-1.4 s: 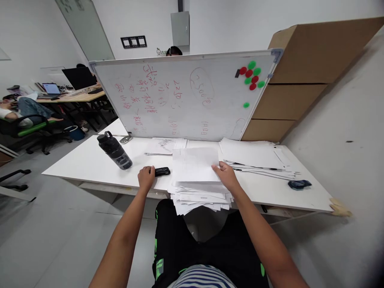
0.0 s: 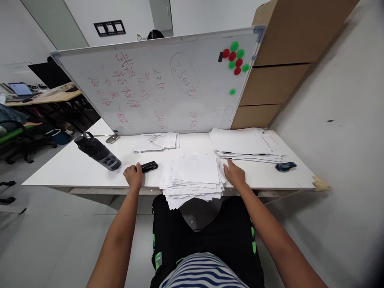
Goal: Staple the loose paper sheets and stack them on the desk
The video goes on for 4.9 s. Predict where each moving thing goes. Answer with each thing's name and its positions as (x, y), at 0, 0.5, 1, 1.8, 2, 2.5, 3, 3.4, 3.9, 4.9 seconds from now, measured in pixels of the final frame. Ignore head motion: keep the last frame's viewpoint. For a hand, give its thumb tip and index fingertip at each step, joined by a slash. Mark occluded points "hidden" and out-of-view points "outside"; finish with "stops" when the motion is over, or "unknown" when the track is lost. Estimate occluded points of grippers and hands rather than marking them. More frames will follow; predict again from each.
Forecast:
set of white paper sheets: (150, 142) (150, 142) (150, 140) (193, 135) (204, 155) (197, 164) (205, 160) (189, 154) (189, 163) (190, 173)
left hand: (138, 164)/(140, 167) (160, 152)/(158, 146) (160, 147)/(160, 147) (189, 147)/(189, 148) (189, 163)/(189, 163) (193, 162)/(191, 164) (181, 176)/(179, 171) (177, 164)/(174, 160) (177, 171)/(175, 170) (149, 170)/(144, 164)
right hand: (225, 165)/(227, 159) (226, 164)/(228, 158) (226, 164)/(228, 158) (233, 160)/(231, 154) (231, 164)/(223, 163) (219, 176)/(206, 173) (227, 165)/(221, 162) (206, 166)/(205, 165) (204, 170)/(202, 167) (202, 179)/(202, 176)

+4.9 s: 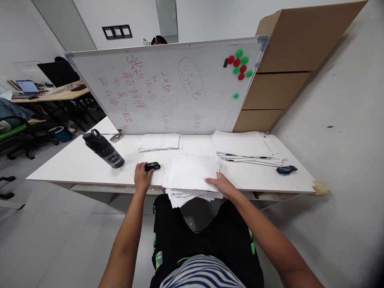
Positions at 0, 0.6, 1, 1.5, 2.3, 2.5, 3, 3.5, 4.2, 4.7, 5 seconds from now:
set of white paper sheets: (192, 173) (174, 167) (176, 165) (171, 167) (174, 167) (174, 168) (169, 169) (173, 162) (179, 162) (194, 170) (194, 171)
left hand: (152, 169)/(147, 162) (150, 169)/(146, 164) (150, 169)/(146, 164) (152, 169)/(148, 164) (161, 153)/(158, 154) (164, 157)/(160, 154) (143, 158)/(147, 157) (143, 163)/(147, 166) stops
right hand: (205, 178)/(204, 176) (185, 173)/(185, 169) (183, 171)/(184, 168) (180, 173)/(181, 170) (179, 163)/(180, 167) (178, 164)/(179, 167) (180, 171)/(179, 172) (187, 163)/(185, 164) (193, 165)/(192, 165) (213, 172)/(219, 164) (223, 165)/(227, 160)

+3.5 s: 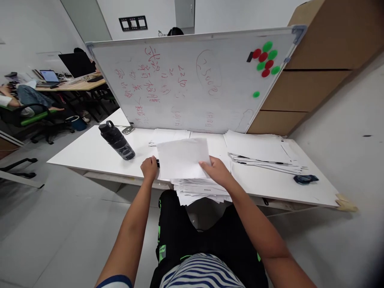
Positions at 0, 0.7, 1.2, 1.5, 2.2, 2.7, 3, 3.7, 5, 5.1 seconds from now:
set of white paper sheets: (184, 158) (189, 159) (203, 168) stops
set of white paper sheets: (170, 135) (170, 135) (170, 135) (170, 135) (170, 135) (170, 134) (172, 135) (171, 135) (222, 142) (226, 153)
left hand: (153, 157)/(156, 160) (153, 157)/(156, 159) (153, 156)/(156, 159) (152, 156)/(155, 159) (174, 147)/(175, 139) (172, 137)/(173, 136) (180, 137)/(180, 135) (183, 139)/(181, 138) (202, 142)/(205, 139) (203, 151)/(204, 149)
right hand: (199, 161)/(197, 162) (205, 163)/(203, 163) (223, 172)/(230, 165) (235, 166)/(239, 161) (235, 167)/(237, 162) (235, 166)/(237, 161) (237, 166)/(238, 161) (236, 165)/(238, 161) (252, 169)/(247, 157) (250, 167)/(241, 160)

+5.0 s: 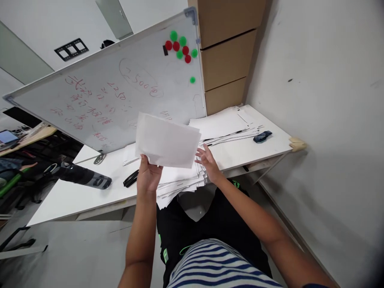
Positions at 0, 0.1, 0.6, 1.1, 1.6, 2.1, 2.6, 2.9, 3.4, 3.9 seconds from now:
set of white paper sheets: (168, 142) (177, 150) (175, 166) (169, 167) (166, 179) (176, 184) (166, 184) (168, 176) (155, 169) (149, 174)
left hand: (143, 152)/(149, 147) (151, 158)/(155, 155) (157, 169)/(158, 166) (160, 172)/(158, 169) (154, 178)/(151, 176) (162, 185)/(162, 184) (154, 188)/(154, 184) (138, 182)/(136, 180) (136, 179)/(131, 176) (138, 179)/(132, 174)
right hand: (201, 154)/(201, 144) (198, 155)/(196, 149) (194, 159)/(192, 158) (184, 166)/(184, 162) (183, 175)/(183, 170) (188, 182)/(188, 176) (181, 179)/(179, 171) (179, 172)/(178, 167) (167, 166)/(166, 162) (157, 165)/(159, 164)

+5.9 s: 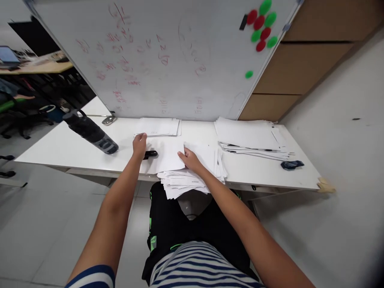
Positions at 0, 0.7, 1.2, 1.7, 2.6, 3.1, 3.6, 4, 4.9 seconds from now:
black stapler: (149, 154) (147, 156) (144, 157) (148, 156) (143, 153) (140, 154) stops
set of white paper sheets: hidden (162, 158) (170, 154) (190, 158) stops
left hand: (143, 136)/(144, 136) (137, 152)/(141, 153) (137, 152)/(140, 153) (137, 152)/(141, 153) (136, 149)/(135, 148) (170, 131)/(163, 127) stops

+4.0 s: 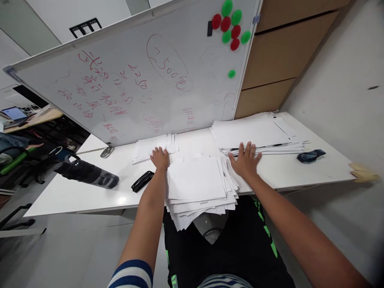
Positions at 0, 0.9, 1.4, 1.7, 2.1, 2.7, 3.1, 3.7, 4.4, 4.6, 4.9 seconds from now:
left hand: (165, 150)/(161, 147) (168, 150)/(161, 147) (166, 150)/(161, 147) (166, 150)/(162, 147) (169, 151)/(169, 148) (168, 150)/(169, 149) (167, 150)/(168, 149) (164, 150)/(164, 148) stops

